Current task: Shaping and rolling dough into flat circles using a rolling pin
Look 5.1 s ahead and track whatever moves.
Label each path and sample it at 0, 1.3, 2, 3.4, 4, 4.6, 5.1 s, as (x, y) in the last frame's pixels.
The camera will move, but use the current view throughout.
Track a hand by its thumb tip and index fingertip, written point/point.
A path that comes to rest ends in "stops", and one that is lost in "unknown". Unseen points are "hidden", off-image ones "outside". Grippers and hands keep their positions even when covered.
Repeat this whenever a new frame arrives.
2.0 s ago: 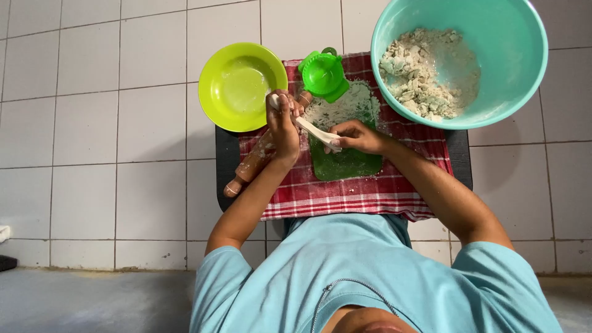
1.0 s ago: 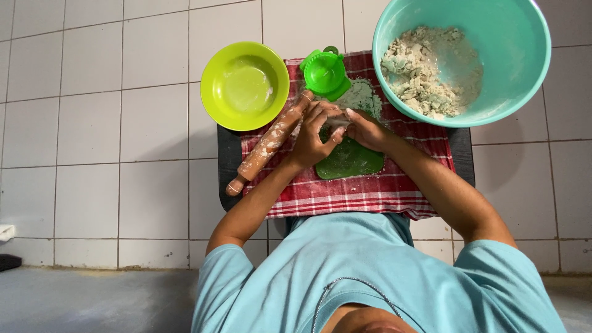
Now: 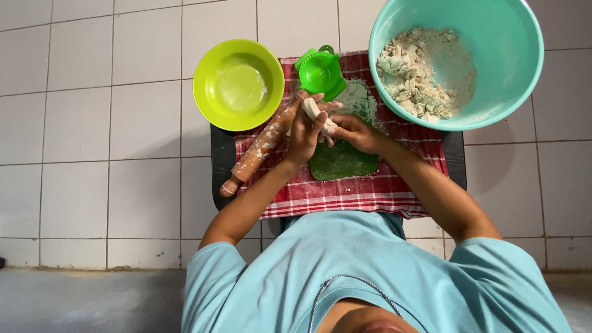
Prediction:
small piece of white dough: (318, 115) (310, 119) (309, 118) (310, 118) (333, 114) (327, 109) (326, 109)
left hand: (326, 112)/(319, 90) (286, 95)/(295, 97) (278, 93)/(290, 96) (276, 90)/(288, 89) (338, 120)/(341, 102) (328, 123)/(316, 80) (332, 113)/(330, 90)
right hand: (328, 129)/(321, 131) (323, 133)/(321, 138) (325, 130)/(323, 136) (331, 129)/(326, 134) (340, 109)/(325, 120) (337, 118)/(323, 115) (332, 124)/(325, 129)

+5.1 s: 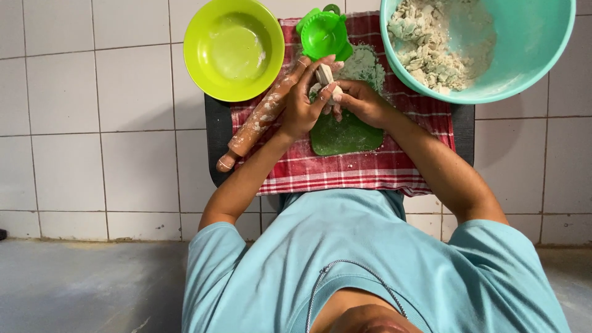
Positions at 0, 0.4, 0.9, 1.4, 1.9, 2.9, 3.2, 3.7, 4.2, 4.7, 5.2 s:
small piece of white dough: (327, 80) (335, 89) (337, 85) (343, 84) (346, 97) (332, 106) (317, 107) (341, 108) (362, 110) (353, 91) (361, 104)
left hand: (334, 85)/(332, 58) (346, 99)/(347, 69) (346, 97)/(324, 53) (346, 101)/(336, 64) (351, 110)/(349, 94) (347, 100)/(351, 86) (330, 97)/(328, 112) (347, 104)/(348, 99) (350, 120)/(347, 79) (338, 114)/(334, 76) (337, 107)/(336, 76)
right hand: (333, 97)/(325, 102) (339, 88)/(324, 92) (347, 85)/(326, 90) (353, 73)/(329, 93) (341, 91)/(326, 76) (383, 62)/(331, 100) (366, 72)/(325, 95) (360, 73)/(319, 80) (364, 70)/(361, 105) (344, 87)/(342, 77) (350, 85)/(351, 99)

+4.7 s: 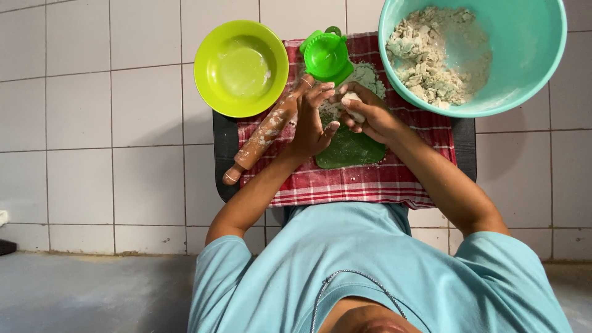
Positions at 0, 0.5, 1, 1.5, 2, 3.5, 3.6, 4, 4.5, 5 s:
small piece of white dough: (352, 105) (361, 117) (352, 108) (354, 101) (348, 99) (361, 111) (361, 110) (353, 119) (354, 107) (352, 105)
left hand: (338, 127)/(334, 91) (337, 120)/(336, 92) (337, 119)/(337, 92) (337, 102)/(334, 75) (354, 99)/(355, 73) (348, 107)/(348, 79) (348, 108)/(348, 80) (333, 104)/(336, 75) (327, 96)/(333, 75) (328, 92)/(335, 73)
right hand: (344, 102)/(342, 92) (350, 100)/(351, 113) (339, 117)/(335, 101) (347, 85)/(342, 90) (355, 65)/(340, 84) (357, 73)/(358, 107) (356, 72)/(355, 106) (337, 123)/(340, 115) (337, 119)/(330, 97) (339, 107)/(336, 103)

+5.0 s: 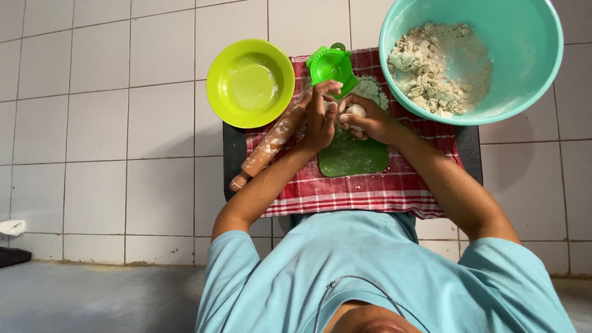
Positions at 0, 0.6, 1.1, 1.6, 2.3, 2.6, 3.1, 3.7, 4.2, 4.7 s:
small piece of white dough: (355, 115) (361, 119) (363, 119) (367, 112) (361, 114) (353, 118) (337, 125) (346, 106) (368, 118) (356, 102)
left hand: (332, 102)/(338, 85) (332, 103)/(338, 86) (337, 101)/(343, 86) (335, 103)/(342, 88) (343, 112)/(346, 93) (360, 118)/(360, 109) (354, 117)/(347, 134) (354, 115)/(355, 86) (347, 114)/(350, 94) (335, 109)/(336, 88)
right hand: (343, 117)/(340, 113) (351, 107)/(344, 111) (352, 93)/(356, 117) (360, 96)/(354, 106) (363, 88)/(353, 104) (377, 84)/(341, 109) (375, 86)/(333, 98) (355, 97)/(340, 103) (361, 95)/(360, 119) (359, 102)/(344, 93)

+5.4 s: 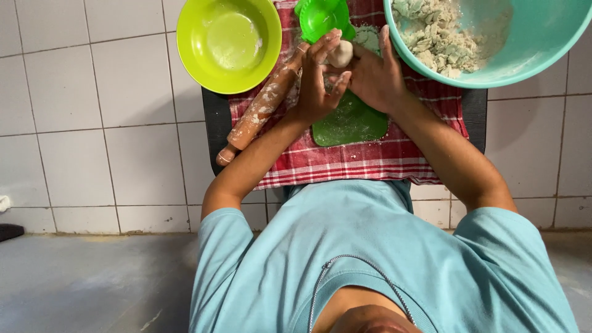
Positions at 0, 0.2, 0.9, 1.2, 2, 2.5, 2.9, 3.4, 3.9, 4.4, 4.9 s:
small piece of white dough: (339, 54) (337, 57) (319, 77) (317, 72) (356, 80) (361, 84) (358, 67) (360, 73) (358, 76) (364, 70) (364, 79)
left hand: (347, 72)/(335, 42) (353, 61)/(340, 32) (337, 60)/(338, 77) (332, 50)/(336, 82) (338, 86)/(339, 50) (340, 82)/(341, 52) (333, 77)/(332, 48) (334, 74)/(335, 47) stops
right hand: (387, 33)/(330, 42) (380, 35)/(327, 45) (356, 45)/(327, 58) (352, 47)/(324, 61) (351, 49)/(345, 69) (345, 51)/(353, 79) (351, 52)/(343, 53) (358, 50)/(351, 71) (351, 51)/(356, 69) (351, 56)/(348, 50) (350, 45)/(360, 74)

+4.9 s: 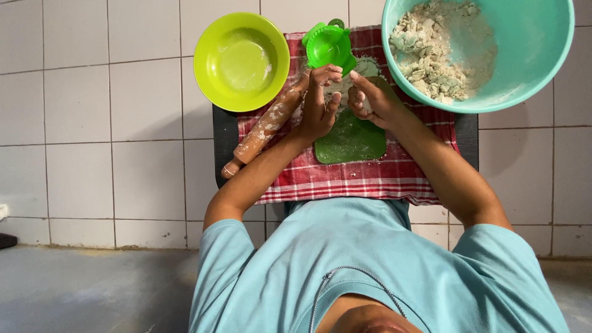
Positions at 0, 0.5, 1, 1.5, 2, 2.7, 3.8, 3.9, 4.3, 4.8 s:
small piece of white dough: (365, 104) (370, 88) (372, 99) (363, 87) (371, 98) (364, 94) (355, 92) (357, 90) (350, 86) (349, 87)
left hand: (338, 94)/(341, 75) (338, 95)/(340, 76) (338, 93)/(345, 76) (338, 93)/(343, 75) (338, 92)/(343, 75) (339, 92)/(344, 76) (356, 101)/(350, 71) (364, 106)/(359, 71) (355, 97)/(354, 71) (359, 97)/(354, 68)
right hand: (353, 73)/(361, 99) (366, 70)/(357, 82) (368, 66)/(372, 93) (363, 67)/(349, 78) (366, 66)/(366, 93) (361, 72)/(348, 88) (352, 77)/(347, 90) (365, 62)/(344, 85) (355, 82)/(342, 86) (351, 85)/(342, 85)

